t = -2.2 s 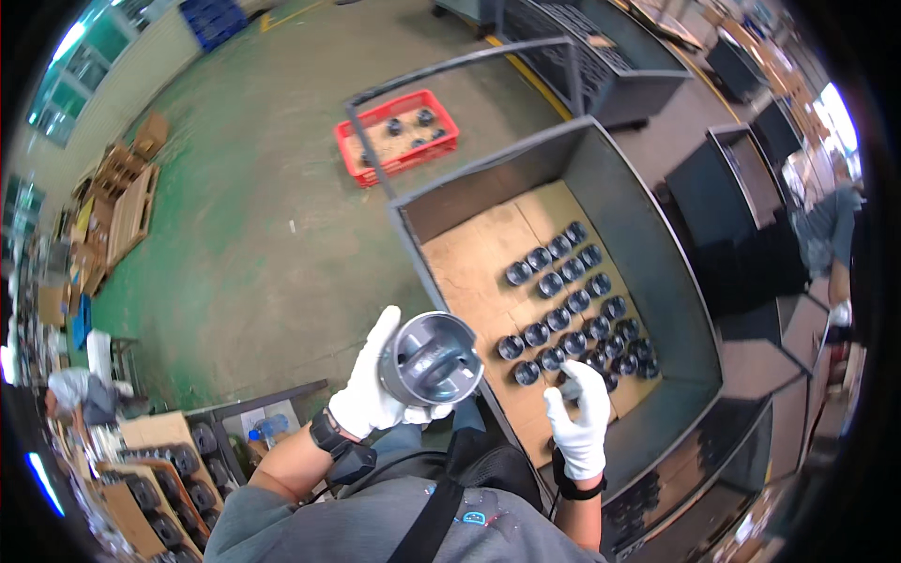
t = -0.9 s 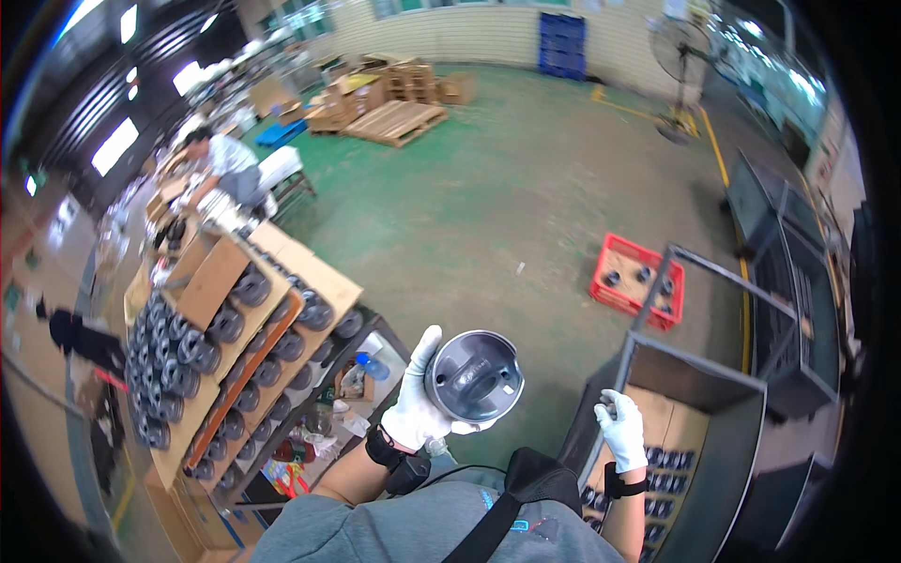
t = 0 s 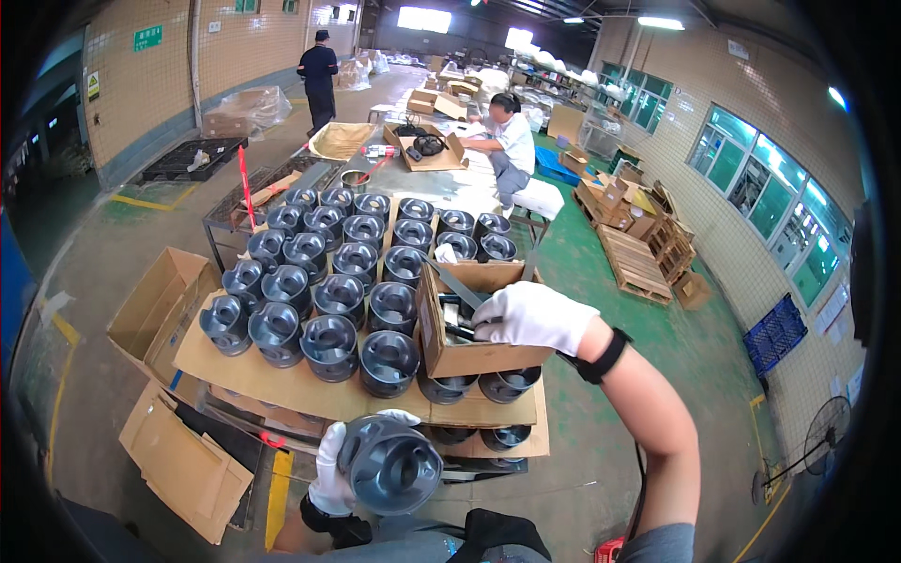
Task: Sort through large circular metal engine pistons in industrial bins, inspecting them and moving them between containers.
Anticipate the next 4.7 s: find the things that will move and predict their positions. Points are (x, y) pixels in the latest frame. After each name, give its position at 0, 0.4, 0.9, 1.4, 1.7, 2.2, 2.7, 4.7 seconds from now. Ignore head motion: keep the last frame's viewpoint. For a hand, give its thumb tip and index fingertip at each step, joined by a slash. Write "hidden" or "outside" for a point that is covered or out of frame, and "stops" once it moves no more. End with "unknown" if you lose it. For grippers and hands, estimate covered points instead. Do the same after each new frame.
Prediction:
dark metal engine piston: (390, 466) (381, 433) (439, 436) (557, 493) (569, 527) outside outside hidden
black marker pen: hidden (464, 304) (563, 484) (542, 538) outside hidden outside outside
left hand: (325, 417)/(403, 421) (314, 394)/(397, 396) (408, 387)/(487, 429) (522, 446)/(574, 469) (537, 491)/(585, 500) (607, 549)/(656, 522) (677, 547)/(703, 535) (637, 502)/(641, 512)
right hand: (487, 328)/(482, 317) (479, 315)/(486, 306) (562, 504)/(565, 480) (533, 548)/(537, 533) outside unknown

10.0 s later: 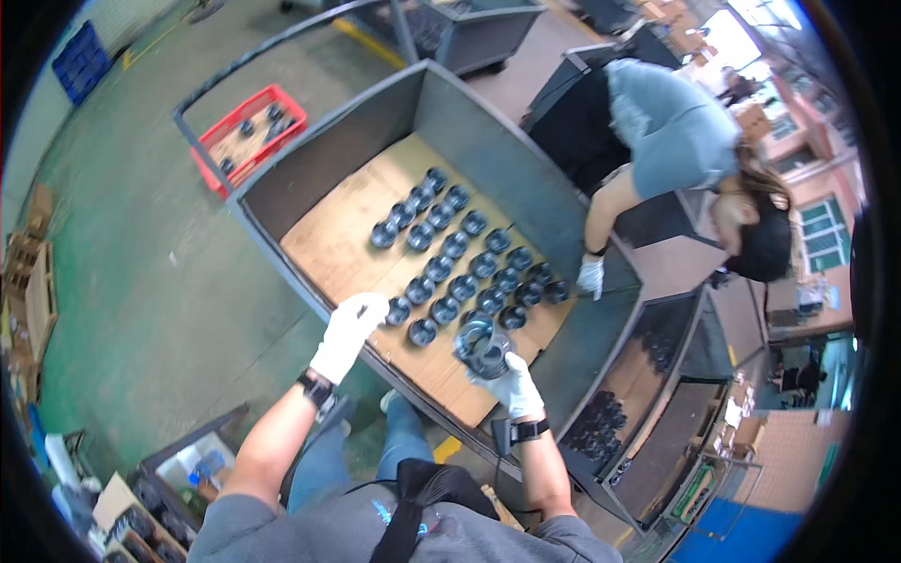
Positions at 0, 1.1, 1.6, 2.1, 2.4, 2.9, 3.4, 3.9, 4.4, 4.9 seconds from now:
dark metal engine piston: (483, 348) (94, 412) hidden hidden (96, 471) (181, 464) (175, 470) (167, 503) (176, 535) (163, 503)
left hand: (385, 311)/(386, 300) (62, 427)/(65, 410) unknown
right hand: (509, 355)/(488, 337) (147, 444)/(151, 428) outside/(165, 516) outside/(204, 545) (175, 524)/(174, 483) (194, 481)/(164, 425) (165, 447)/(157, 431) (155, 500)/(133, 453) (218, 549)/(118, 518) (205, 527)/(120, 463)

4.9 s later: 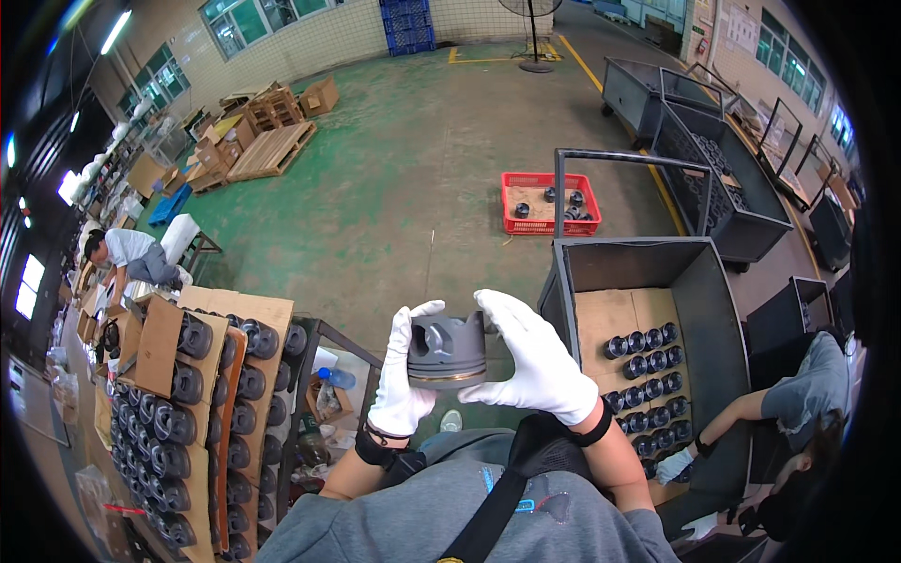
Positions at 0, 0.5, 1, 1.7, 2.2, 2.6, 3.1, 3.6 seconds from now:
dark metal engine piston: (446, 350) (441, 346) (454, 348) (443, 335) (432, 328) (490, 337) (658, 492) (662, 490)
left hand: (390, 313)/(436, 308) (376, 318)/(396, 285) (399, 312)/(450, 301) (345, 306)/(389, 276) (384, 283)/(447, 287) (466, 294)/(495, 313) (588, 414)/(580, 411) (592, 414)/(583, 414)
right hand: (468, 392)/(482, 296) (456, 385)/(462, 313) (467, 397)/(489, 289) (463, 355)/(469, 320) (446, 378)/(471, 303) (465, 369)/(485, 354) (614, 485)/(614, 489) (628, 506)/(629, 508)

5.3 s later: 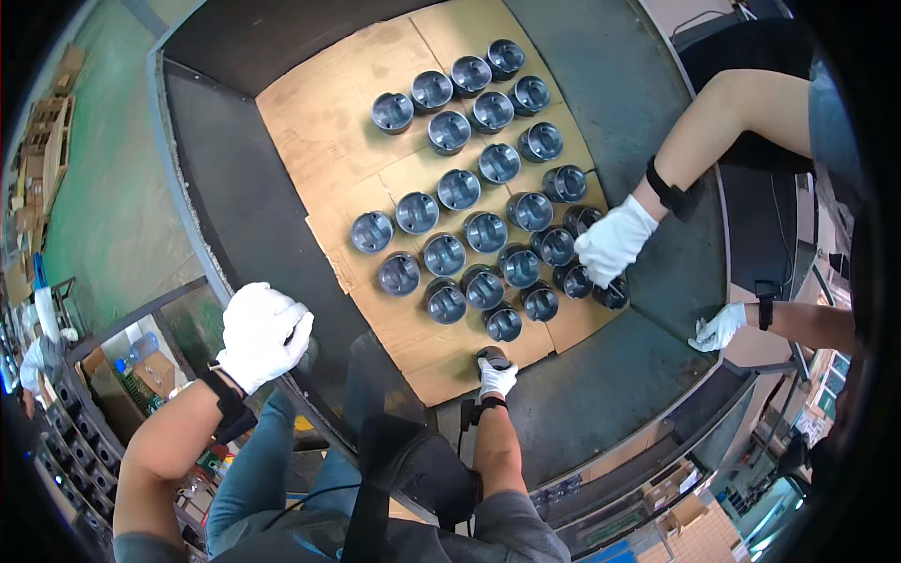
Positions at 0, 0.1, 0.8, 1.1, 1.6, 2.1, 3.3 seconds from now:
dark metal engine piston: (493, 362) (487, 366) (383, 537) hidden hidden (71, 485) hidden
left hand: (308, 316)/(306, 316) (309, 316)/(305, 318) outside/(224, 485) unknown
right hand: (481, 362)/(513, 363) (478, 364)/(506, 365) (393, 549)/(313, 479) (69, 491)/(62, 437) unknown

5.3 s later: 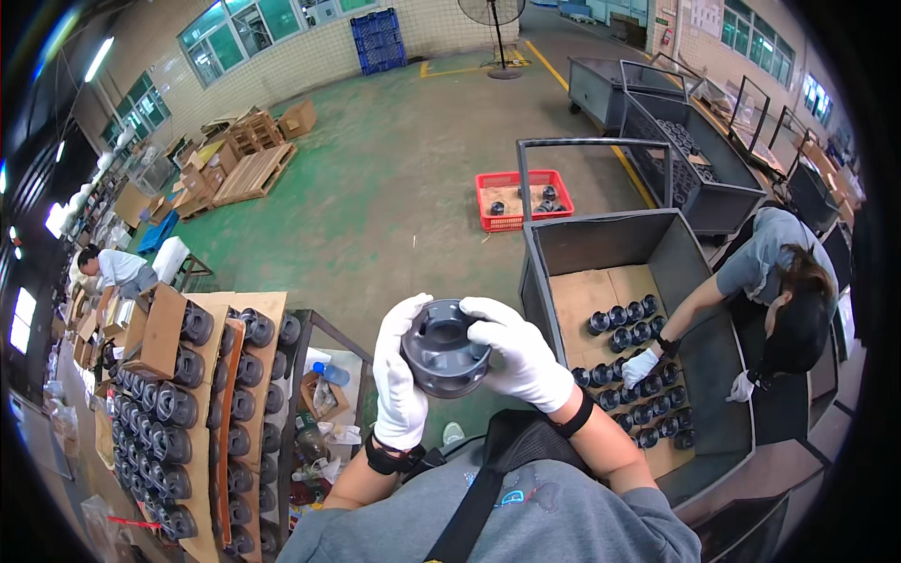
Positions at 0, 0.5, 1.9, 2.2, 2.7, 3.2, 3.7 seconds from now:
dark metal engine piston: (446, 348) (437, 342) (418, 318) (437, 302) (522, 238) (557, 255) (570, 264)
left hand: (386, 351)/(416, 303) (399, 312)/(453, 309) (391, 281)/(424, 293) (409, 266)/(444, 283) (450, 241)/(464, 257) (490, 285)/(487, 278) (514, 233)/(515, 232)
right hand: (465, 365)/(462, 331) (465, 353)/(454, 337) (411, 359)/(430, 327) (429, 323)/(442, 311) (510, 246)/(512, 255) (549, 250)/(542, 260) (565, 253)/(556, 264)

